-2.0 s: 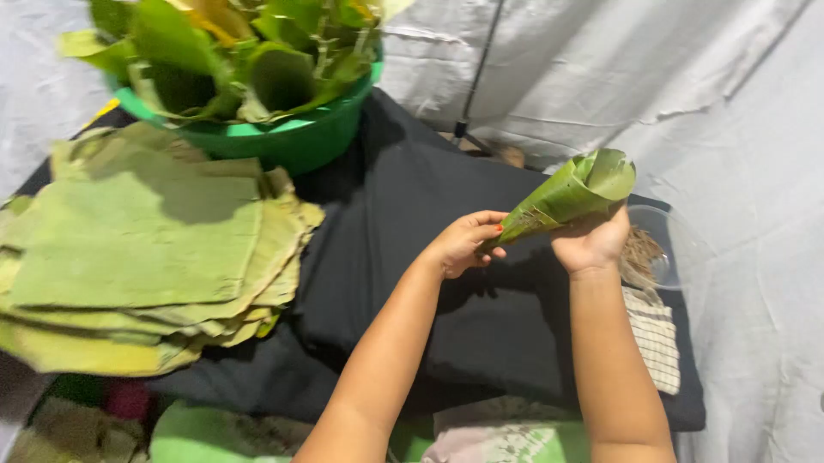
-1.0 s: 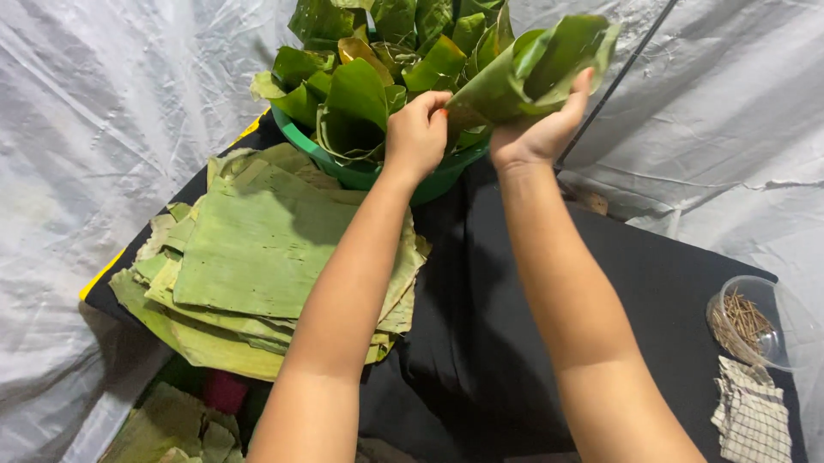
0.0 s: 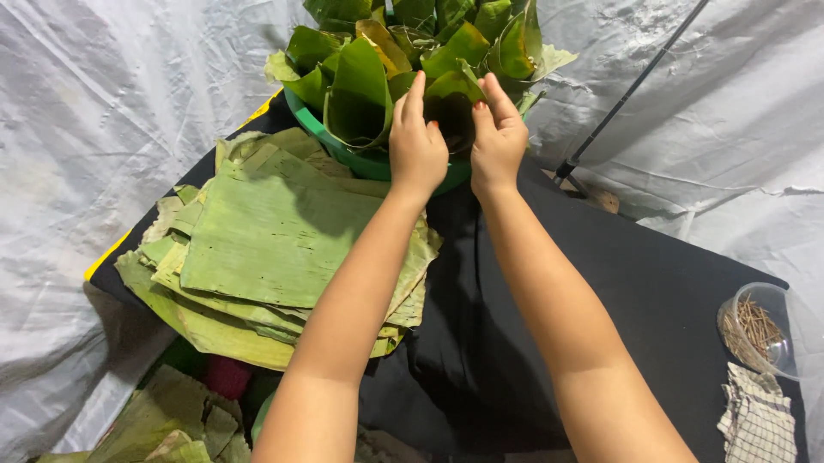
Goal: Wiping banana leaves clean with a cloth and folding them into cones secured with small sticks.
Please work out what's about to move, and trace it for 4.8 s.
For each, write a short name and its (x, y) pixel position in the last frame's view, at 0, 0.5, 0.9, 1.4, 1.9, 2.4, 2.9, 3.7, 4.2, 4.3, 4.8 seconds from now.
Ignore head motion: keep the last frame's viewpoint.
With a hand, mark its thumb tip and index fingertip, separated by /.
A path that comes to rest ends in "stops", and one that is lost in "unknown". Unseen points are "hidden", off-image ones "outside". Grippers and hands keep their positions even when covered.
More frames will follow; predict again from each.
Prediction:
rectangular banana leaf sheet: (273, 238) (273, 238) (273, 238) (285, 223) (273, 231) (329, 270) (517, 285) (609, 302) stops
white checked cloth: (760, 417) (760, 417) (760, 417) (760, 417) (760, 417) (760, 417) (760, 417) (760, 417) outside outside outside
left hand: (431, 123)/(418, 71) (412, 147)/(394, 99) (274, 192)/(248, 158) (213, 243)/(187, 232) (187, 255)/(164, 233) (238, 293)/(233, 252) (428, 295)/(432, 256) (519, 305)/(510, 270) (520, 282)/(520, 270) (519, 281)/(520, 270) (526, 289)/(525, 275)
right hand: (479, 102)/(488, 74) (487, 128)/(499, 97) (415, 195)/(412, 172) (384, 247)/(379, 227) (376, 262)/(370, 237) (440, 283)/(428, 253) (586, 328)/(590, 300) (666, 366)/(676, 342) (718, 393)/(741, 373) (719, 409)/(747, 389) (785, 419)/(803, 400)

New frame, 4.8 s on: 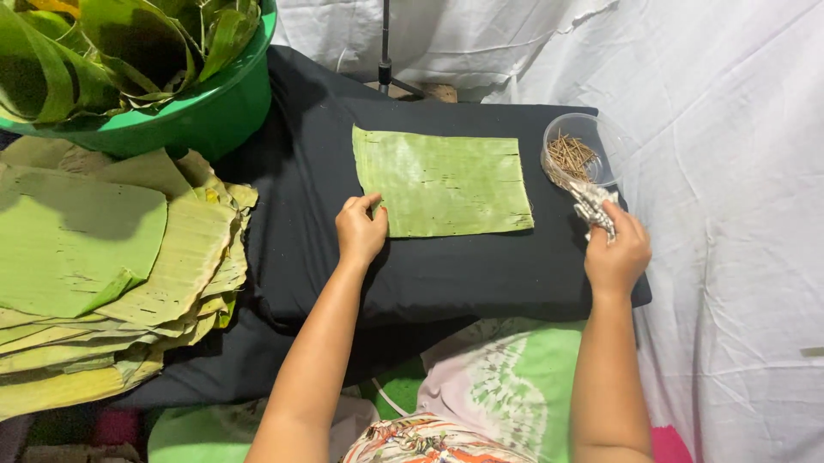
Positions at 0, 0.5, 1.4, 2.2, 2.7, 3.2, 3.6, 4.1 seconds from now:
white checked cloth: (595, 208) (424, 203) (493, 172) (420, 180) (459, 157) (489, 148) (417, 172) (437, 146)
right hand: (599, 225)/(605, 204) (428, 230)/(435, 186) (482, 198)/(487, 172) (416, 206)/(412, 179) (451, 184)/(453, 157) (487, 169)/(492, 150) (417, 197)/(413, 173) (428, 169)/(427, 146)

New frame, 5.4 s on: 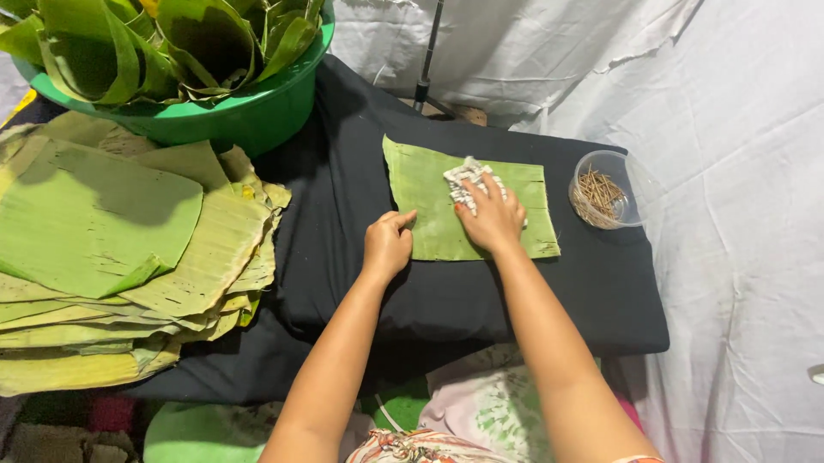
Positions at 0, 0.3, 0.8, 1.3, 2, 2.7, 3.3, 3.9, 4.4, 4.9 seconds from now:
white checked cloth: (472, 183) (517, 184) (479, 185) (479, 205) (519, 190) (449, 218) (461, 228) (452, 207) (405, 195) (463, 199)
left hand: (404, 229)/(414, 210) (404, 229)/(413, 211) (404, 230)/(414, 212) (403, 228)/(412, 211) (403, 231)/(414, 214) (404, 230)/(414, 214) (401, 223)/(403, 205) (504, 243)/(495, 214) (447, 230)/(443, 204) (485, 236)/(489, 206)
right hand: (457, 210)/(465, 183) (498, 206)/(507, 183) (473, 216)/(474, 193) (469, 235)/(475, 208) (509, 218)/(520, 195) (451, 224)/(468, 200) (543, 235)/(545, 220) stops

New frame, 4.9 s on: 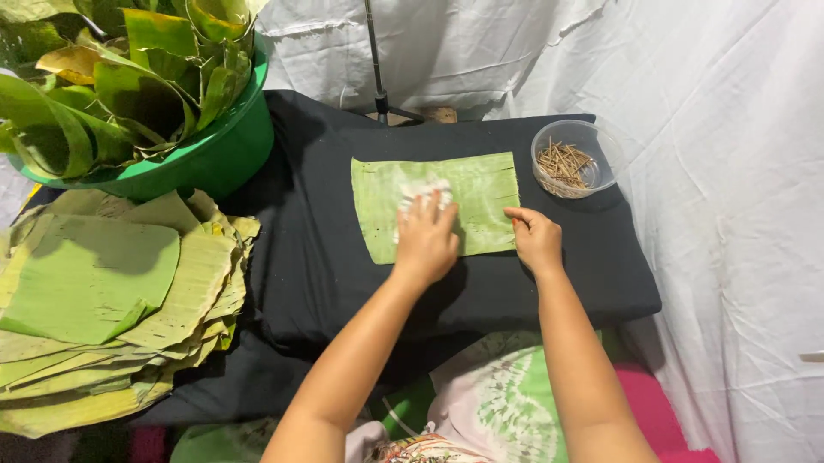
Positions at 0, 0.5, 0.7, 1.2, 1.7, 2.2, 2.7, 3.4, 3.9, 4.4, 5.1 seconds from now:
white checked cloth: (424, 199) (409, 180) (379, 177) (402, 160) (402, 167) (339, 169) (430, 211) (355, 208) (443, 194) (410, 169) (357, 173)
left hand: (447, 231)/(446, 201) (445, 208)/(441, 183) (417, 203)/(412, 180) (416, 195)/(416, 166) (432, 196)/(428, 169) (366, 192)/(364, 163) (460, 244)/(461, 215) (385, 236)/(386, 209) (481, 231)/(476, 200) (447, 201)/(441, 174) (395, 202)/(387, 174)

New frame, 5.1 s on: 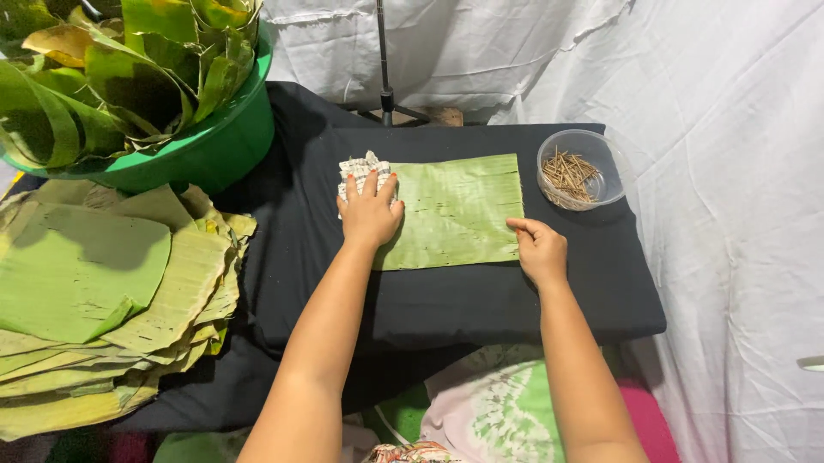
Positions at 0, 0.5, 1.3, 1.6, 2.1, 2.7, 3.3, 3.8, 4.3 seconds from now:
rectangular banana leaf sheet: (440, 212) (449, 208) (444, 211) (441, 215) (439, 214) (434, 229) (440, 246) (436, 221) (433, 224)
white checked cloth: (366, 177) (329, 182) (292, 222) stops
left hand: (401, 205)/(393, 176) (355, 206)/(355, 180) (382, 264)/(381, 238) (382, 271)/(378, 253) (371, 256)/(373, 255) (360, 259)/(361, 256) (334, 207)/(335, 196) (363, 164)/(365, 161) (370, 172)/(371, 170)
right hand: (520, 228)/(512, 218) (528, 227)/(522, 216) (520, 230)/(513, 221) (511, 238)/(518, 217) (523, 259)/(514, 246) (539, 256)/(529, 243) (560, 209)/(558, 194) (519, 170)/(519, 163) (501, 174)/(500, 164)

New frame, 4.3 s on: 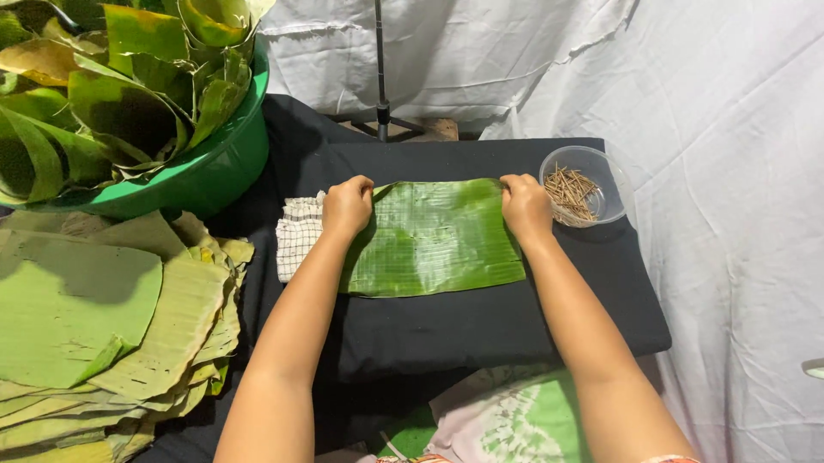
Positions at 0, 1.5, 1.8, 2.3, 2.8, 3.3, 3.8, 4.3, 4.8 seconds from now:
white checked cloth: (299, 235) (309, 238) (310, 231) (422, 269) (420, 250) (388, 236) (336, 235) (425, 238) (391, 211)
left hand: (370, 186)/(371, 184) (321, 269)/(318, 232) (315, 251)/(315, 229) (418, 283)/(419, 253) (462, 277)/(452, 242) (424, 263)/(420, 233) (364, 258)/(363, 235) (451, 264)/(450, 228) (420, 237)/(418, 206)
right hand: (505, 187)/(503, 177) (515, 255)/(508, 246) (516, 253)/(509, 246) (520, 253)/(513, 246) (496, 261)/(496, 240) (482, 271)/(481, 243) stops

